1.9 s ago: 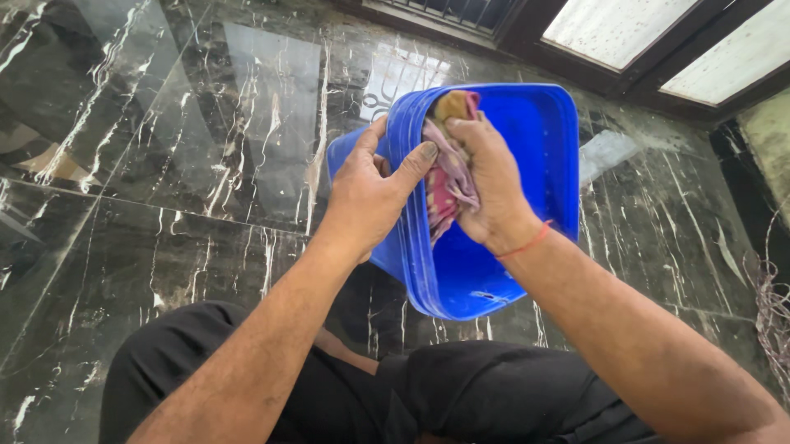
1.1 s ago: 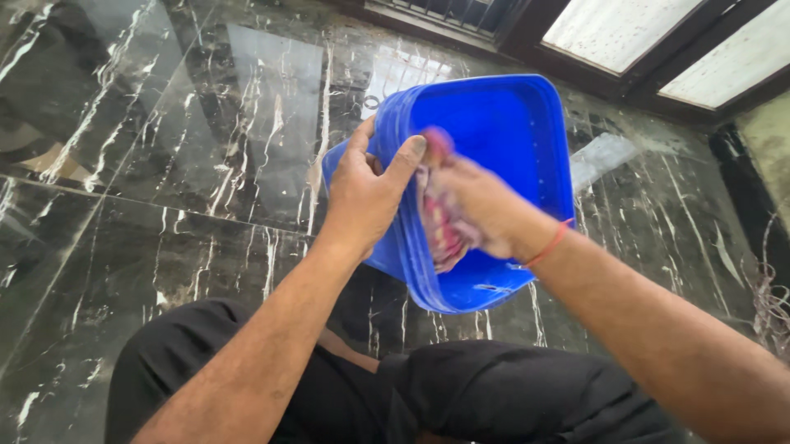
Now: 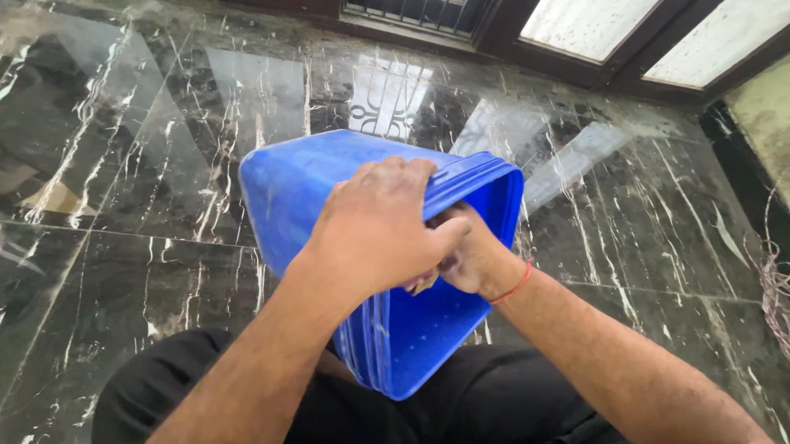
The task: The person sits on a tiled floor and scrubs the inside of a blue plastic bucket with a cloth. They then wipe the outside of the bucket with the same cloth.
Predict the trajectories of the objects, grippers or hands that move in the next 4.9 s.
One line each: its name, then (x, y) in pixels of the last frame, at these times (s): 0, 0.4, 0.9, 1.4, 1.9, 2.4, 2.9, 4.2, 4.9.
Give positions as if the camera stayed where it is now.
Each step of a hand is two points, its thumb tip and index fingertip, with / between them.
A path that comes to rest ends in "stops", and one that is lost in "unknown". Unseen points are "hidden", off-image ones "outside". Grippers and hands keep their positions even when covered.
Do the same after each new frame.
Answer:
blue plastic bucket: (389, 247) (433, 251) (458, 257) (464, 265) (463, 261) (466, 266) (464, 266) (463, 261) (463, 268)
pink and yellow cloth: (426, 277) (406, 253) (412, 275) (418, 295) (423, 314) hidden hidden (463, 230) (436, 280)
left hand: (453, 226)/(422, 163) (422, 172)/(411, 146) (417, 153)/(409, 149) (426, 161)/(420, 160) (428, 153)/(420, 151) (433, 155)/(424, 154) (430, 156)/(423, 157) (431, 149)/(427, 154) (435, 158)/(431, 159)
right hand: (419, 202)/(395, 226) (388, 190)/(379, 195) (355, 245)/(347, 233) (357, 275)/(348, 272) (370, 310)/(363, 313) (385, 304)/(368, 289) (386, 302)/(366, 285) (425, 210)/(409, 225) (376, 254)/(370, 246)

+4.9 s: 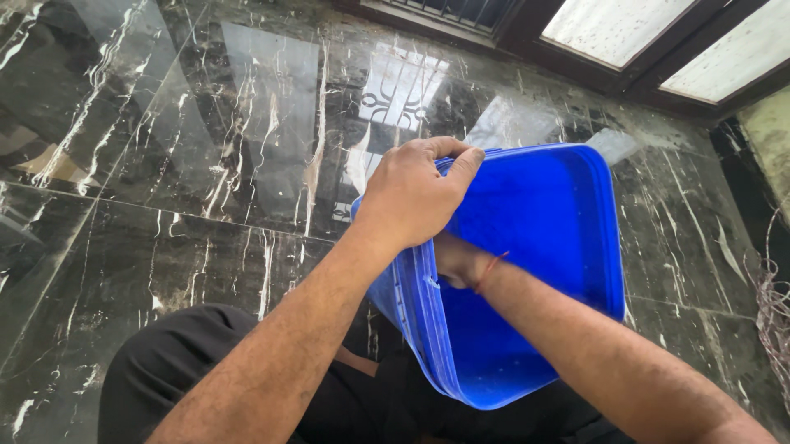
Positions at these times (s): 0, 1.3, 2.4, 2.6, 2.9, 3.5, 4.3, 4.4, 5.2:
pink and yellow cloth: (453, 280) (447, 263) (454, 236) (449, 229) hidden hidden (456, 241) (457, 222) (449, 238)
left hand: (476, 155)/(467, 156) (475, 146)/(467, 147) (467, 140)/(459, 144) (467, 146)/(458, 149) (474, 148)/(466, 148) (462, 141)/(454, 145) (470, 138)/(458, 141) (473, 139)/(462, 142) (478, 144)/(467, 145)
right hand: (394, 249)/(387, 240) (414, 262)/(403, 268) (423, 238)/(414, 231) (408, 226)/(397, 223) (406, 298)/(392, 287) (407, 293)/(396, 280) (426, 245)/(408, 234) (427, 223)/(412, 212) (421, 208)/(409, 227)

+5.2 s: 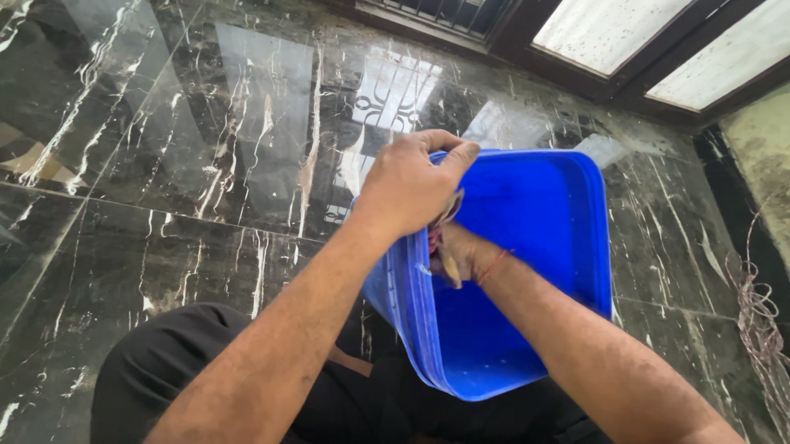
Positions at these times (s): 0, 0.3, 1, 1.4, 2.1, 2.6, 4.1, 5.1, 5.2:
blue plastic bucket: (489, 271) (487, 268) (490, 272) (492, 271) (490, 267) (497, 272) (482, 251) (482, 256) (479, 259)
pink and yellow cloth: (443, 239) (442, 236) (440, 226) (425, 226) hidden hidden (445, 263) (446, 304) (459, 322)
left hand: (473, 146)/(461, 148) (466, 146)/(454, 150) (474, 145)/(460, 147) (467, 146)/(454, 146) (472, 145)/(460, 153) (477, 154)/(465, 159) (450, 135)/(440, 142) (460, 139)/(449, 141) (458, 140)/(449, 143)
right hand: (416, 209)/(404, 228) (387, 281)/(375, 272) (411, 202)/(406, 215) (379, 239)/(374, 239) (376, 218)/(358, 219) (381, 204)/(366, 208) (417, 265)/(409, 266) (430, 316)/(418, 316) (453, 328)/(436, 327)

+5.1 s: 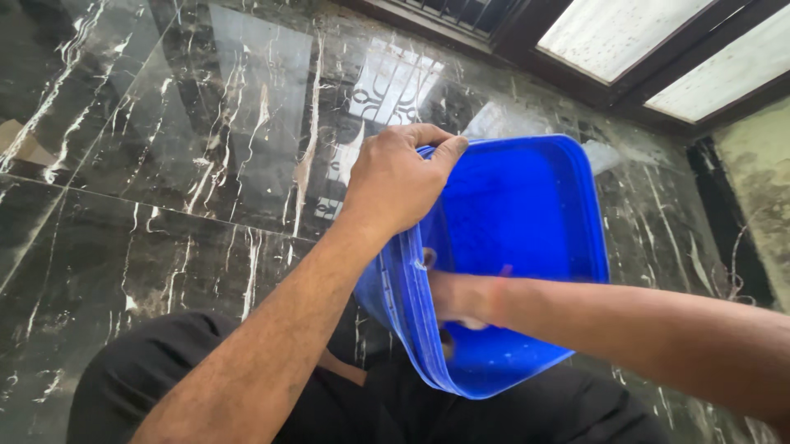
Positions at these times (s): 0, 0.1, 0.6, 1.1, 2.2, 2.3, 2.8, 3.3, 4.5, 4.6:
blue plastic bucket: (481, 263) (478, 265) (474, 260) (481, 260) (479, 272) (478, 275) (480, 266) (472, 260) stops
pink and yellow cloth: (439, 308) (453, 328) (458, 335) (463, 342) (485, 361) (502, 370) (508, 355) (515, 339) (440, 331) (441, 333)
left hand: (464, 141)/(452, 142) (462, 142)/(451, 145) (469, 138)/(460, 139) (460, 135)/(451, 140) (459, 142)/(450, 150) (460, 146)/(449, 153) (458, 140)/(449, 148) (433, 135)/(424, 147) (411, 207)/(351, 175) (412, 195)/(364, 164)
right hand: (423, 321)/(410, 320) (446, 334)/(429, 332) (386, 307)/(379, 307) (420, 320)/(419, 316) (466, 360)/(452, 350) (491, 370)/(471, 357) (444, 338)/(438, 334) (480, 355)/(473, 339) (400, 335)/(393, 341) (395, 331)/(392, 338)

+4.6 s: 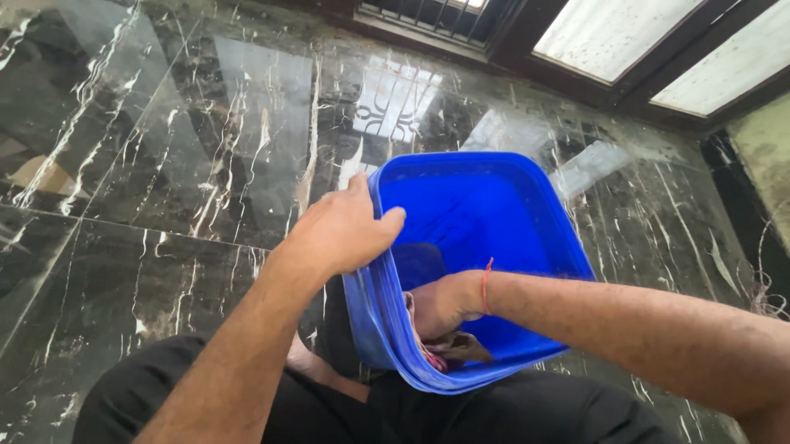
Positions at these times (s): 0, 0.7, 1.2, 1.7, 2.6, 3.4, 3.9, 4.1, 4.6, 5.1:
blue plastic bucket: (464, 271) (464, 281) (460, 254) (462, 257) (447, 248) (438, 245) (435, 238) (439, 242) (440, 247) (442, 253)
pink and yellow cloth: (442, 345) hidden hidden hidden hidden (455, 292) (462, 327) (467, 346) (468, 303) (465, 285)
left hand: (403, 211)/(357, 181) (448, 186)/(424, 138) (474, 197)/(460, 114) (546, 261)/(551, 185) (497, 211)/(489, 167) (480, 196)/(460, 152) (466, 179)/(444, 137) (476, 192)/(458, 147) (484, 198)/(469, 154) (499, 210)/(482, 165)
right hand: (396, 345)/(394, 352) (355, 296)/(346, 290) (407, 308)/(401, 294) (416, 307)/(411, 295) (402, 314)/(399, 304) (441, 305)/(414, 281) (445, 305)/(430, 292) (437, 331)/(420, 321) (463, 316)/(458, 312) (459, 328)/(427, 296)

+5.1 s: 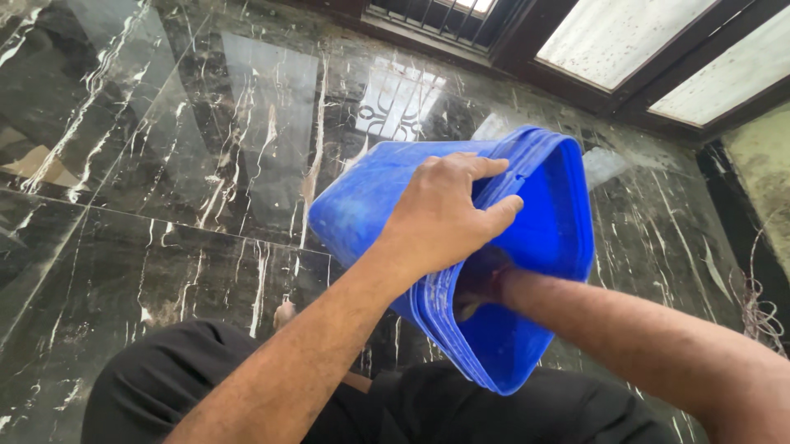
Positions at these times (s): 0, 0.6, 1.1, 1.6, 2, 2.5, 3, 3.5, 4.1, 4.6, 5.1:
blue plastic bucket: (459, 247) (463, 252) (464, 251) (458, 236) (439, 192) (410, 184) (410, 185) (437, 171) (485, 237) (475, 239) (470, 237)
pink and yellow cloth: (472, 286) hidden hidden (489, 300) (546, 231) (527, 208) (523, 193) (545, 182) (452, 226) (438, 224) (505, 200)
left hand: (516, 205)/(499, 164) (528, 215)/(513, 174) (527, 213)/(512, 171) (493, 180)/(474, 145) (405, 127)/(381, 107) (337, 122)/(324, 108) (450, 229)/(432, 193) (450, 261)/(428, 243) (440, 287)/(438, 266) (412, 212)/(434, 218) (416, 202)/(426, 210)
right hand: (466, 328)/(434, 296) (450, 325)/(426, 287) (452, 323)/(433, 280) (490, 315)/(480, 288) (537, 228)/(516, 217) (512, 188)/(518, 169) (514, 175)/(522, 155) (546, 147)/(539, 139) (446, 196)/(452, 177) (427, 192)/(424, 190) (471, 189)/(471, 186)

